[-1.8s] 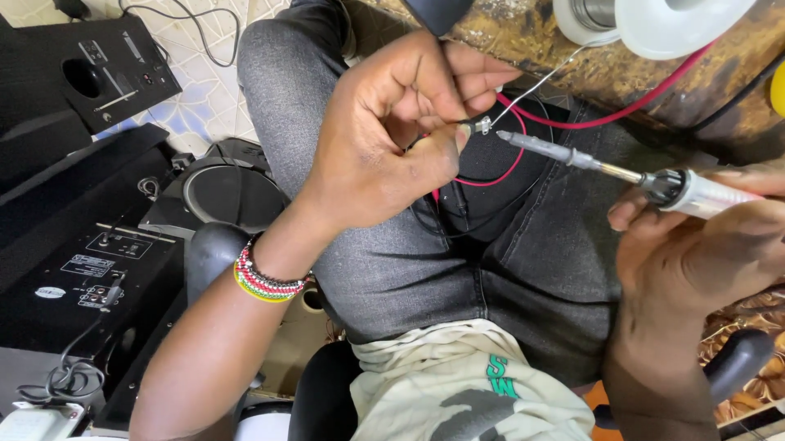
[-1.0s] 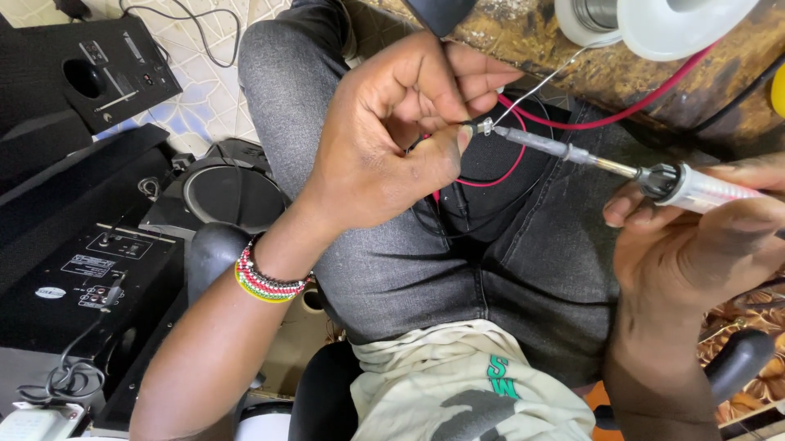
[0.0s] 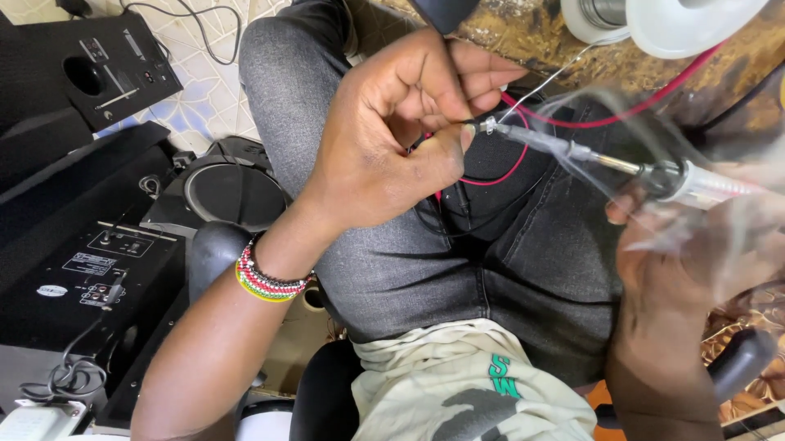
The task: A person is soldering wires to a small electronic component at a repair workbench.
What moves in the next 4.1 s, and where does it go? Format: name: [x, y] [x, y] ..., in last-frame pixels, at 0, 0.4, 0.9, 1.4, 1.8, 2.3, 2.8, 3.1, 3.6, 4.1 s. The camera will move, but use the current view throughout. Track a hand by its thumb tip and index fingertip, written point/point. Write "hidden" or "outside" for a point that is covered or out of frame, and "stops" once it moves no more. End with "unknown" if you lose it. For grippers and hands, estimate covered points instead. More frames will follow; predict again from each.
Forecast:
soldering iron: [656, 176] [659, 177] [662, 176] [662, 175] [658, 175] [658, 175] [657, 175] [656, 176] [656, 177] [724, 271]
right hand: [713, 202]/[666, 201] [766, 220]/[724, 178] [771, 217]/[725, 181] [774, 217]/[727, 177] [769, 218]/[718, 176] [766, 218]/[720, 177] [764, 218]/[719, 177] [768, 219]/[720, 178] [770, 217]/[724, 177] outside/[748, 299]

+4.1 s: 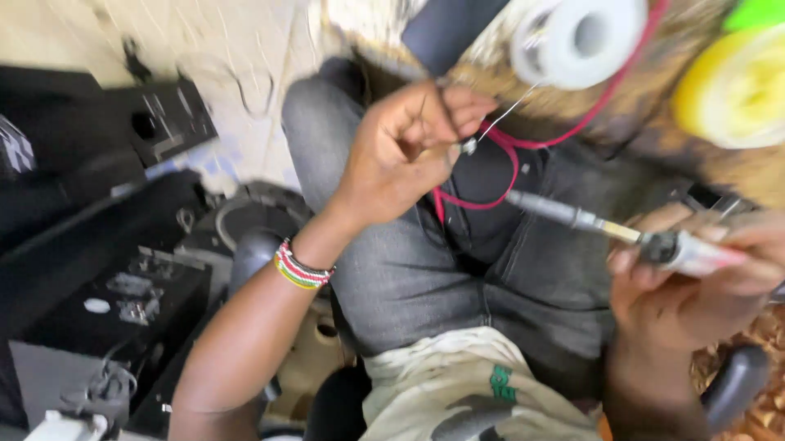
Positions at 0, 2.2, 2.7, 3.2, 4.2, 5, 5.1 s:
soldering iron: [650, 244] hidden hidden hidden [642, 196] [626, 186] [626, 183]
small metal component with black wire: [469, 146] [468, 144] [473, 141] [472, 144] [473, 130] stops
left hand: [462, 149]/[446, 146] [457, 138]/[452, 134] [460, 137]/[456, 133] [466, 138]/[452, 142] [462, 139]/[451, 124] [467, 133]/[451, 122] [469, 133]/[450, 122]

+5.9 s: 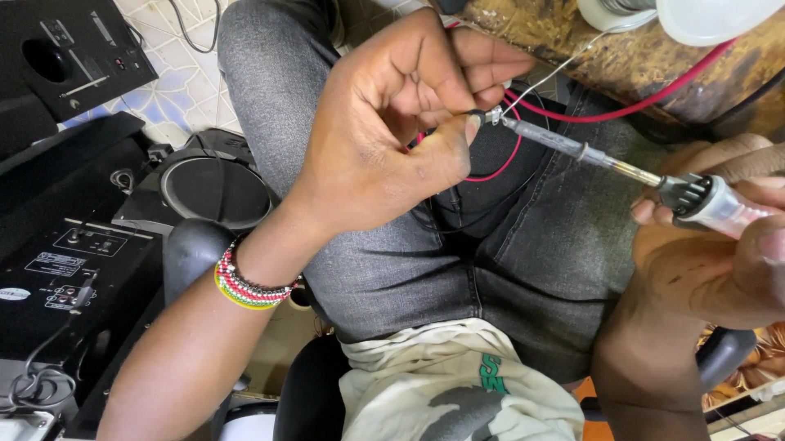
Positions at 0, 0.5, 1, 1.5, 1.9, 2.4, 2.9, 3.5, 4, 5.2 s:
soldering iron: [675, 191] [675, 189] [673, 188] [675, 189] [681, 190] [682, 233] [682, 185] [683, 169] stops
small metal component with black wire: [493, 115] [494, 115] [491, 115] [492, 116] [490, 117] [488, 127] [482, 125] stops
left hand: [484, 128]/[460, 106] [485, 127]/[459, 107] [480, 128]/[460, 108] [478, 129]/[460, 109] [482, 131]/[458, 112] [470, 131]/[458, 124] [465, 135]/[453, 122] [459, 135]/[449, 117] stops
right hand: [776, 221]/[714, 194] [772, 219]/[723, 185] [766, 219]/[712, 186] [768, 215]/[704, 195] [774, 223]/[730, 182] [778, 283]/[720, 254] outside/[736, 181] [772, 201]/[723, 171] [771, 204]/[713, 177] [771, 218]/[709, 188]

